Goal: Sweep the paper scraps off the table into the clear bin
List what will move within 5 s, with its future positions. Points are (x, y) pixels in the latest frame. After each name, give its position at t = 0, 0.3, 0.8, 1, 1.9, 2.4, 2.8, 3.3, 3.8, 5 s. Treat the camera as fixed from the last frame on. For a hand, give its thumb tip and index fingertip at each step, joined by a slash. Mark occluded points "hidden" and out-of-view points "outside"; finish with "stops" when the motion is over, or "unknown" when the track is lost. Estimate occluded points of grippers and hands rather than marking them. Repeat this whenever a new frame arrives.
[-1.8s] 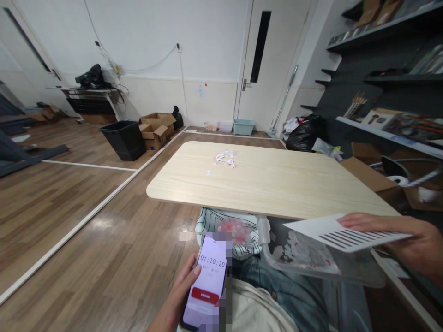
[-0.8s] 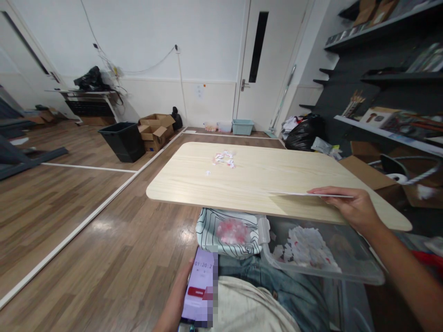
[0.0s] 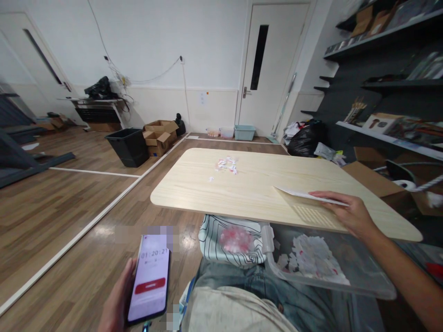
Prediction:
smartphone: (169, 244) (156, 223) (177, 195) stops
white slotted plastic scraper: (310, 197) (311, 198) (310, 197) (310, 196) (310, 198) (305, 197) (273, 179) (237, 165) (252, 172) (246, 187)
teal charging cable: hidden (141, 309) (152, 258) (145, 256) (156, 259) (148, 245) stops
right hand: (317, 201)/(313, 197) (318, 201)/(313, 198) (319, 203)/(312, 198) (319, 203)/(312, 199) (320, 204)/(313, 199) (314, 202)/(307, 198) (280, 182)/(274, 181) (245, 165)/(239, 168) (261, 170)/(253, 173) (257, 185)/(252, 187)

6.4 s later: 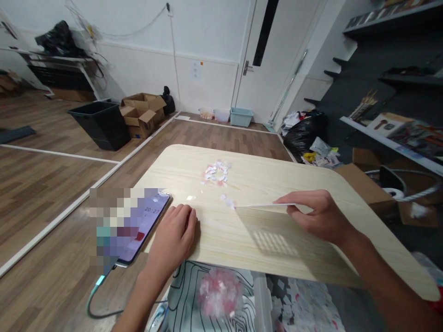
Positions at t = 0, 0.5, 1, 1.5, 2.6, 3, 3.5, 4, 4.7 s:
white slotted plastic scraper: (267, 205) (274, 204) (288, 215) (286, 200) (317, 246) (341, 257) (370, 317) (288, 207) (274, 287)
small white and purple paper scrap: hidden (241, 202) (247, 211) (251, 197) (268, 231) (270, 233) hidden hidden hidden
left hand: (195, 211)/(191, 226) (197, 212)/(193, 225) (201, 215)/(195, 226) (200, 215)/(194, 226) (204, 222)/(197, 230) (204, 219)/(196, 227) stops
right hand: (291, 203)/(276, 207) (302, 203)/(287, 207) (315, 211)/(302, 216) (312, 196)/(298, 201) (351, 249)/(328, 238) (380, 264)/(358, 248) (409, 322)/(386, 312) (316, 219)/(297, 211) (327, 299)/(287, 283)

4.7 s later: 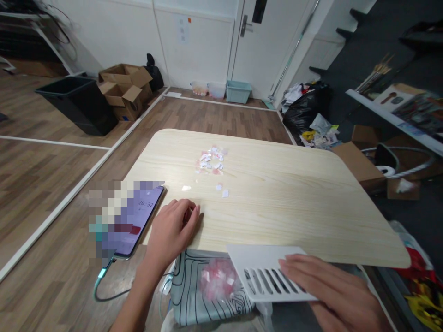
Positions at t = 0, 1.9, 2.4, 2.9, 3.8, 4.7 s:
white slotted plastic scraper: (269, 272) (336, 255) (286, 226) (314, 244) (296, 246) (257, 201)
square white paper scrap: (226, 194) (226, 194) (247, 215) (266, 229) (258, 230) hidden
right hand: (317, 281)/(281, 270) (362, 257)/(337, 249) (323, 234)/(297, 226) (356, 252)/(332, 245) (316, 251)/(303, 229) (290, 204)/(266, 202)

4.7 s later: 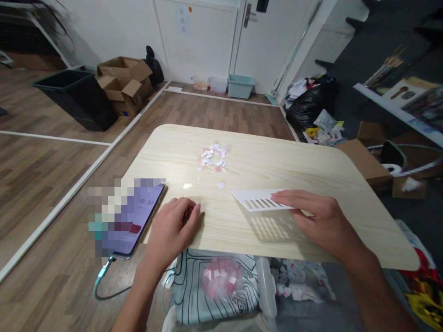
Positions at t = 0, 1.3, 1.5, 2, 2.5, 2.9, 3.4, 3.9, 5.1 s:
white slotted plastic scraper: (262, 200) (275, 207) (277, 208) (277, 216) (281, 221) (304, 238) (321, 236) (279, 269) hidden
rounded white paper scrap: (221, 184) (221, 184) (221, 184) (237, 208) (242, 212) (261, 224) hidden hidden hidden
pink paper scrap: hidden hidden hidden (236, 201) (240, 205) (262, 218) (272, 220) hidden hidden

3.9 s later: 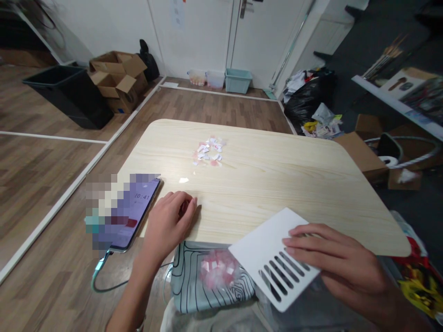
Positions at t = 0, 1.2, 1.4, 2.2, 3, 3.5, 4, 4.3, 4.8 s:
white slotted plastic scraper: (274, 257) hidden hidden (264, 192) (281, 191) (360, 276) (260, 189) (256, 200) (268, 239)

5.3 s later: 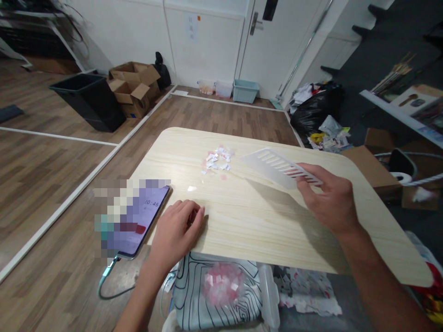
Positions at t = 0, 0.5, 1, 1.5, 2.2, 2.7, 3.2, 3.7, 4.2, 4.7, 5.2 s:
white slotted plastic scraper: (280, 170) (254, 205) (261, 203) (269, 244) (214, 181) (201, 187) (247, 162) (227, 178) (238, 185) (228, 182) (225, 213)
small pink paper scrap: (224, 177) (225, 202) (227, 205) hidden hidden hidden hidden hidden hidden hidden hidden
left hand: (202, 209)/(198, 220) (202, 209)/(198, 220) (202, 209)/(198, 219) (202, 210)/(198, 220) (201, 209)/(197, 221) (200, 212)/(195, 223) (201, 212)/(195, 224) (201, 213)/(193, 227) (199, 213)/(193, 226) (200, 213)/(193, 226) (193, 214)/(185, 230)
right hand: (295, 179)/(288, 168) (287, 205)/(271, 206) (279, 198)/(272, 196) (283, 227)/(279, 231) (241, 178)/(225, 181) (225, 181)/(210, 186) (270, 165)/(255, 164) (253, 181)/(237, 180) (263, 184)/(249, 185) (252, 184)/(236, 182) (253, 215)/(236, 217)

